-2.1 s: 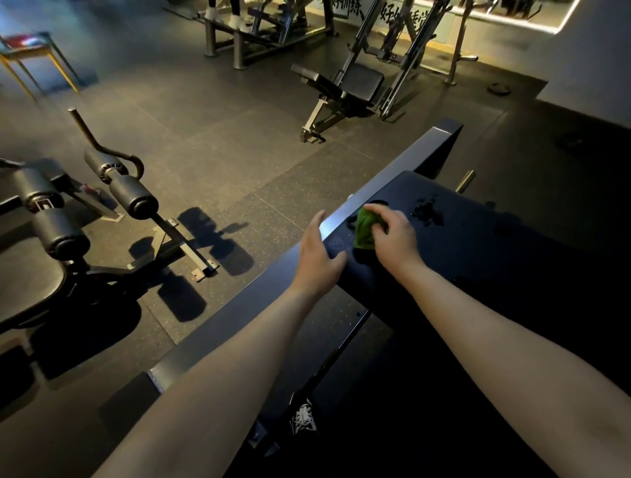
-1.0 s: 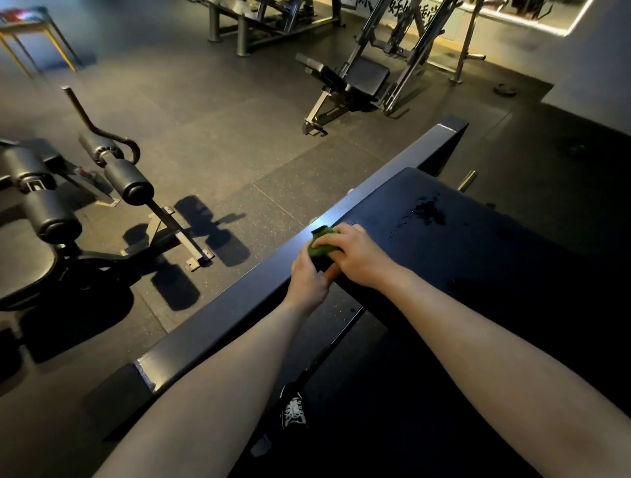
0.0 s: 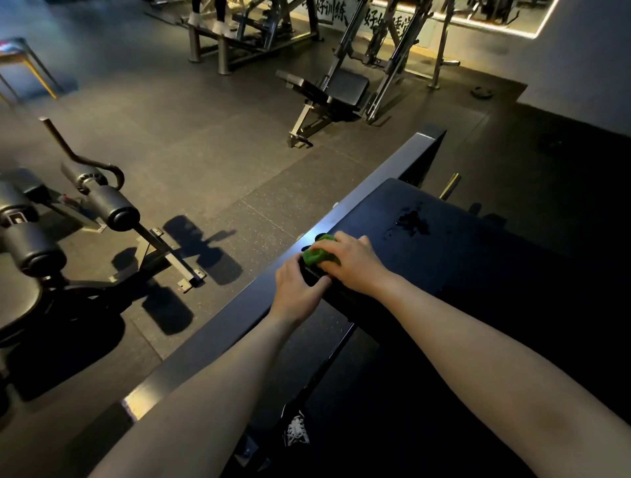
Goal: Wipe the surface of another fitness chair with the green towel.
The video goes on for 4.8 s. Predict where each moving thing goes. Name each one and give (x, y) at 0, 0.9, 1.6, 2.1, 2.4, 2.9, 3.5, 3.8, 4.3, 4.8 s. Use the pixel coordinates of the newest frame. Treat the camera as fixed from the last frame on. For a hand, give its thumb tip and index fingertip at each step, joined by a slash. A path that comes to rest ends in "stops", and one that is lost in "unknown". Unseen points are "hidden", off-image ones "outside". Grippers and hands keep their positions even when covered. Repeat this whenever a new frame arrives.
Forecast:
green towel: (318, 253) (334, 218) (343, 214) (368, 194) (377, 183) (375, 183) (407, 172) (398, 170) (432, 182) (449, 191)
left hand: (329, 276)/(318, 264) (335, 244)/(329, 236) (340, 235)/(334, 231) (348, 224)/(338, 224) (364, 213)/(359, 200) (364, 207)/(361, 200) (387, 187)/(386, 177) stops
right hand: (319, 258)/(311, 246) (332, 220)/(329, 217) (338, 214)/(338, 220) (373, 192)/(367, 197) (380, 186)/(372, 190) (374, 192)/(364, 178) (409, 179)/(398, 174) (401, 178)/(388, 173) (430, 190)/(424, 184) (450, 198)/(452, 188)

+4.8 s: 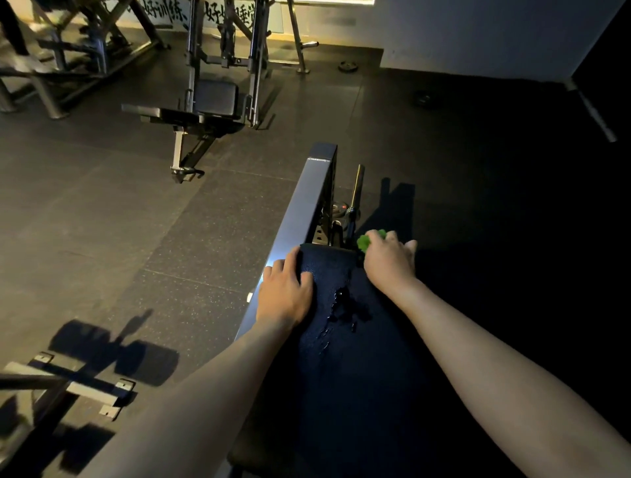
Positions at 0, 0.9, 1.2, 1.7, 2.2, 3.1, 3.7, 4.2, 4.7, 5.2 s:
green towel: (370, 239) (354, 248) (335, 253) (367, 249) (352, 258) (328, 269) (330, 289) (338, 260) (334, 298) (331, 324)
left hand: (302, 271)/(298, 247) (310, 285)/(305, 262) (309, 286)/(307, 261) (308, 287)/(306, 265) (309, 290)/(307, 271) (313, 299)/(307, 276) (311, 316)/(301, 292) (305, 322)/(293, 293) (305, 329)/(303, 295) (307, 341)/(303, 307)
right hand: (374, 249)/(371, 233) (351, 257)/(356, 248) (333, 255)/(340, 251) (365, 248)/(372, 251) (359, 261)/(355, 251) (332, 279)/(324, 269) (333, 294)/(325, 284) (351, 272)/(339, 255) (353, 302)/(331, 297) (341, 327)/(324, 315)

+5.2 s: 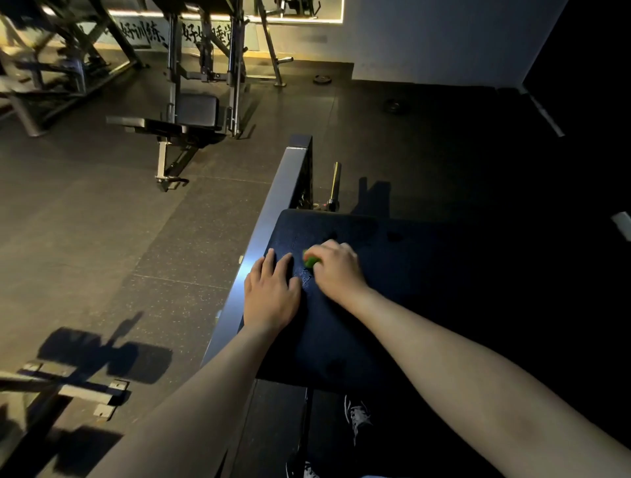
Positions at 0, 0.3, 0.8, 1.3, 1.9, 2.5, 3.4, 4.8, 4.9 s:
green towel: (312, 262) (329, 246) (319, 261) (341, 229) (296, 248) (271, 299) (306, 300) (282, 324) (283, 336)
left hand: (292, 275)/(287, 252) (289, 289)/(283, 265) (288, 294)/(273, 276) (290, 296)/(271, 281) (287, 306)/(261, 279) (287, 322)/(250, 306) (297, 331)/(255, 322) (309, 346)/(238, 333) (306, 356)/(231, 341)
right hand: (320, 263)/(306, 256) (343, 253)/(324, 243) (327, 269)/(319, 260) (346, 236)/(343, 225) (306, 248)/(296, 238) (278, 297)/(270, 297) (317, 303)/(304, 302) (288, 327)/(280, 327) (290, 341)/(280, 343)

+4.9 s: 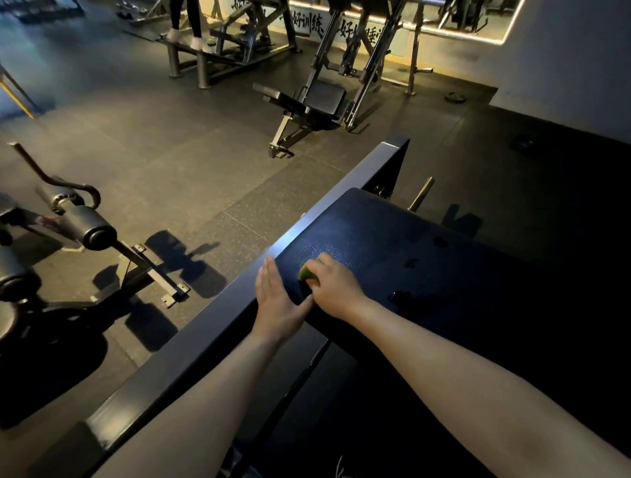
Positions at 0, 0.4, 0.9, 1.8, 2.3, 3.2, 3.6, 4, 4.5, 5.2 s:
green towel: (307, 273) (314, 250) (293, 280) (251, 304) (280, 290) (283, 294) (335, 334) (282, 312) (321, 334) (323, 295)
left hand: (317, 295)/(268, 258) (314, 297)/(260, 269) (277, 317)/(261, 279) (247, 297)/(244, 289) (272, 286)/(278, 287) (284, 286)/(276, 298) (346, 330)/(337, 332) (290, 304)/(282, 307) (328, 330)/(318, 332) (324, 303)/(323, 291)
right hand: (309, 279)/(302, 277) (316, 251)/(317, 249) (296, 284)/(290, 282) (303, 307)/(306, 278) (317, 303)/(320, 285) (353, 317)/(344, 305) (361, 327)/(347, 310) (369, 335)/(352, 316) (361, 334)/(348, 318) (371, 322)/(359, 304)

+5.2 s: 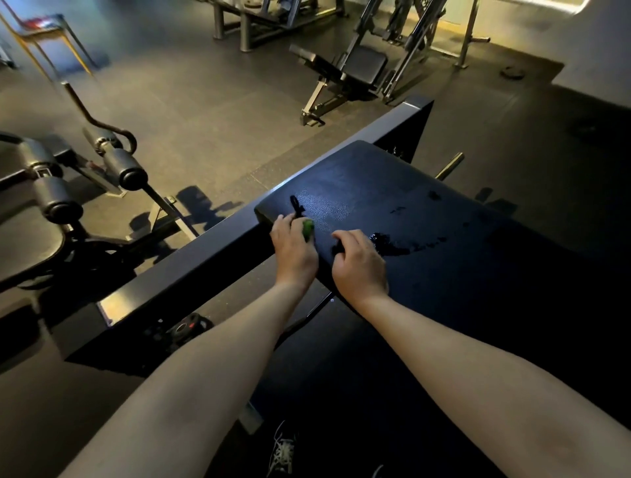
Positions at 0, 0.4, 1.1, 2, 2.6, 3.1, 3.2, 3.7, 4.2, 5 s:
green towel: (307, 229) (341, 265) (341, 253) (262, 214) (312, 261) (330, 234) (341, 225) (325, 216) (363, 194) (359, 205)
left hand: (306, 235)/(308, 226) (330, 277)/(343, 254) (332, 268)/(344, 241) (263, 214)/(247, 205) (316, 264)/(312, 243) (322, 220)/(325, 224) (311, 226)/(311, 211) (312, 219)/(305, 199) (329, 222)/(314, 200) (358, 214)/(341, 192)
right hand: (344, 253)/(336, 237) (361, 251)/(355, 225) (355, 247)/(348, 246) (306, 238)/(310, 226) (327, 260)/(321, 240) (343, 249)/(330, 212) (354, 239)/(342, 205) (331, 227)/(323, 216) (377, 201)/(366, 193) (371, 205)/(353, 196)

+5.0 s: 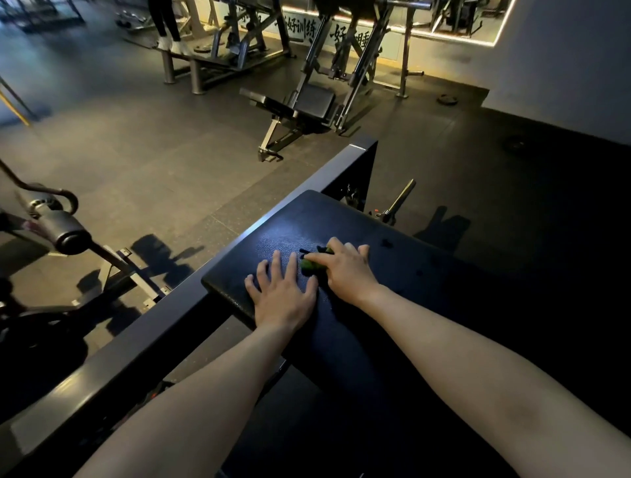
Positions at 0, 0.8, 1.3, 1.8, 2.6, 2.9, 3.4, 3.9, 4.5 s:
green towel: (313, 264) (336, 243) (403, 224) (411, 228) (396, 233) (438, 247) (406, 236) (412, 234) (453, 252)
left hand: (311, 276)/(292, 252) (326, 259)/(319, 239) (346, 244)/(345, 224) (345, 246)/(347, 224) (370, 255)/(377, 235) (370, 255)/(375, 237) stops
right hand: (324, 264)/(305, 255) (331, 259)/(319, 253) (401, 236)/(396, 222) (405, 242)/(404, 228) (398, 244)/(397, 225) (439, 256)/(444, 242) (400, 245)/(402, 228) (406, 248)/(409, 233) (447, 270)/(452, 253)

